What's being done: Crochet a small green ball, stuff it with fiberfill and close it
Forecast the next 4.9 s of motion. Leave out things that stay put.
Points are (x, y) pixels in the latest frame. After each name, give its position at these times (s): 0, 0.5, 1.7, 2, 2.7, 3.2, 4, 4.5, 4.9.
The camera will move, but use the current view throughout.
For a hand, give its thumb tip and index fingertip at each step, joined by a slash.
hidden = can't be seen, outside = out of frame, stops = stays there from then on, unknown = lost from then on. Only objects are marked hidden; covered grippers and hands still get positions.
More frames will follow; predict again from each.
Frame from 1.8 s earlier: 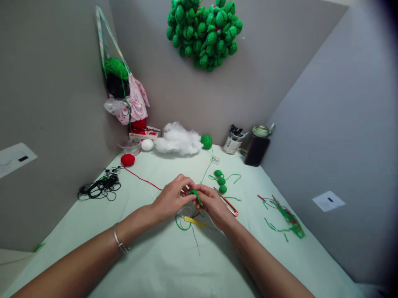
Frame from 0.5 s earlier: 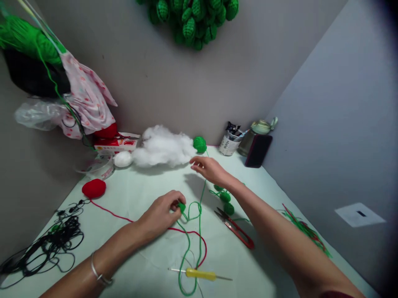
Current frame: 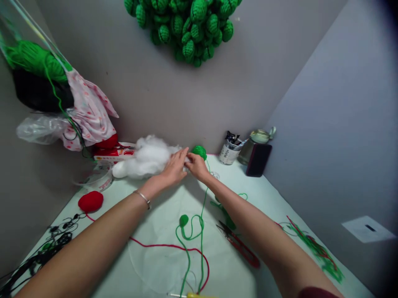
small green crocheted ball: (183, 220) (183, 220) (189, 199) (191, 200) (185, 191) (187, 190) (186, 197) (178, 217) (194, 198)
small tuft of white fiberfill: hidden (200, 172) (173, 196) (175, 197) (172, 194) (175, 197) (179, 202) (179, 196) (179, 189)
right hand: (180, 160)/(182, 158) (204, 169)/(204, 167) (192, 203)/(188, 180) (195, 202)/(187, 181) (199, 191)/(203, 208) (190, 197)/(193, 199) (189, 202)/(189, 206) (185, 216)/(196, 227) (196, 196)/(201, 206)

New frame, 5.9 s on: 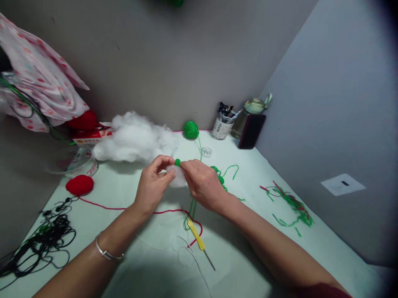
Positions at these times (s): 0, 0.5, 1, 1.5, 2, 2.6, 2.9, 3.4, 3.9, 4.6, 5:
small green crocheted ball: (177, 162) (171, 167) (175, 168) (179, 169) (185, 164) (178, 170) (187, 163) (178, 168) (186, 162) (179, 166) (182, 169)
small tuft of white fiberfill: (176, 175) (168, 176) (178, 173) (175, 179) (178, 177) (174, 186) (179, 175) (176, 181) (183, 171) (181, 177) (182, 184)
left hand: (175, 170)/(174, 165) (175, 168)/(166, 168) (180, 163)/(179, 168) (182, 172)/(176, 169) (179, 161)/(181, 167) (181, 169)/(174, 171) (180, 162)/(182, 165) (183, 171)/(177, 170) (181, 163)/(182, 164) (184, 171)/(174, 169) (184, 171)/(177, 171)
right hand: (186, 171)/(179, 175) (176, 180)/(176, 184) (186, 170)/(191, 173) (183, 177)/(185, 180) (188, 171)/(196, 173) (182, 180)/(184, 181) (188, 168)/(197, 175) (186, 178)/(185, 181) (191, 168)/(195, 173) (186, 176)/(189, 179) (186, 180)/(189, 182)

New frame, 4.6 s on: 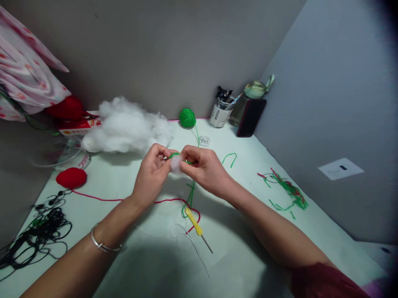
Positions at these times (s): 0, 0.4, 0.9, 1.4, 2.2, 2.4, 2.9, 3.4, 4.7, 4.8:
small green crocheted ball: (174, 155) (177, 158) (181, 153) (172, 160) (173, 158) (166, 150) (174, 155) (181, 150) hidden hidden
small tuft of white fiberfill: (176, 166) (178, 174) (179, 165) (173, 174) (163, 162) (168, 163) (174, 168) (179, 161) (178, 153) (177, 152)
left hand: (179, 159)/(169, 158) (179, 160)/(172, 160) (176, 153)/(176, 157) (178, 161)/(167, 161) (177, 158)/(166, 159) (171, 150)/(160, 151) (178, 155)/(167, 157) (176, 150)/(175, 154) (185, 161)/(182, 156) (184, 160)/(181, 156)
right hand: (182, 165)/(185, 168) (181, 169)/(185, 171) (185, 160)/(193, 164) (180, 171)/(179, 175) (181, 168)/(183, 176) (183, 156)/(187, 163) (182, 159)/(179, 156) (184, 156)/(191, 163) (184, 157)/(192, 166) (182, 156)/(192, 167)

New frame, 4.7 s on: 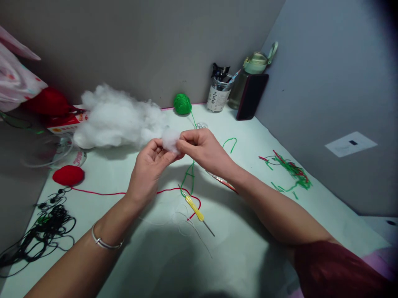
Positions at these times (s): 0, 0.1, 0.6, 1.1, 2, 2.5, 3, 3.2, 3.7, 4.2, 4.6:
small green crocheted ball: hidden hidden (167, 144) (172, 137) (170, 141) (169, 143) (167, 146) (166, 149) (171, 144) (164, 150) (168, 149)
small tuft of white fiberfill: (170, 142) (169, 140) (160, 149) (173, 152) (173, 157) (169, 159) (170, 157) (166, 160) (167, 149) (161, 156) (164, 157)
left hand: (179, 149)/(175, 144) (177, 148)/(175, 145) (173, 146)/(160, 147) (168, 142)/(163, 141) (175, 144)/(164, 146) (171, 141)/(162, 144) (174, 145)/(162, 148) (175, 145)/(163, 147) (176, 146)/(164, 144) (168, 147)/(160, 149) (170, 148)/(162, 146)
right hand: (178, 145)/(187, 154) (175, 144)/(186, 155) (169, 158)/(178, 168) (177, 145)/(193, 154) (174, 146)/(185, 157) (172, 149)/(182, 154) (174, 151)/(177, 164) (170, 163)/(172, 169) (174, 141)/(184, 157) (169, 152)/(176, 159) (173, 155)/(173, 150)

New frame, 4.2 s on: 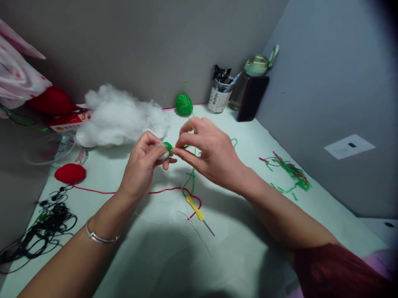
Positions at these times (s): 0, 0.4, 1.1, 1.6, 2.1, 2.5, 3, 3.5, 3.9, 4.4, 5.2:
small green crocheted ball: (167, 149) (171, 149) (175, 141) (170, 143) (169, 148) (179, 141) (171, 149) (173, 143) (167, 150) (176, 143) (172, 143)
small tuft of white fiberfill: (164, 155) (167, 156) (177, 149) (169, 151) (171, 159) (177, 149) (175, 148) stops
left hand: (171, 147)/(163, 148) (173, 147)/(165, 145) (178, 147)/(169, 140) (179, 146)/(162, 144) (181, 147)/(163, 146) (176, 144)/(171, 143) (176, 148)/(166, 148) (178, 148)/(166, 143) (172, 150)/(162, 147) (179, 146)/(174, 141) (183, 149)/(174, 140)
right hand: (172, 151)/(178, 158) (176, 155)/(176, 149) (183, 146)/(189, 156) (171, 150)/(185, 161) (180, 158)/(178, 166) (176, 143)/(191, 154) (175, 159)/(175, 168) (176, 148)/(185, 158) (174, 163)/(171, 165) (178, 142)/(189, 156) (174, 145)/(184, 155)

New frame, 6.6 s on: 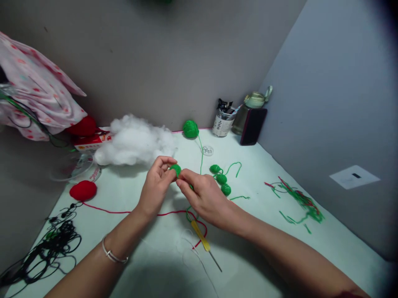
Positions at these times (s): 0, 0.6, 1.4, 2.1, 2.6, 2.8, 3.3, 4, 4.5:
small green crocheted ball: (175, 171) (162, 158) (171, 190) (174, 192) (176, 193) (175, 193) (178, 193) (181, 199) (181, 200)
yellow-handled crochet hook: (200, 236) (200, 236) (205, 226) (223, 214) (184, 214) (191, 216) (192, 211) (198, 225) (199, 234)
left hand: (180, 169)/(177, 165) (167, 158)/(172, 149) (177, 188)/(172, 185) (178, 192)/(180, 186) (179, 197)/(183, 187) (181, 195)/(181, 186) (182, 195)/(182, 186) (185, 200)/(188, 195) (182, 201)/(188, 197)
right hand: (178, 182)/(178, 191) (206, 166)/(202, 164) (215, 235)/(207, 235) (229, 220)/(220, 211) (183, 210)/(181, 215) (189, 212)/(187, 216) (190, 209)/(183, 207) (186, 207)/(183, 216) (183, 218)/(180, 228)

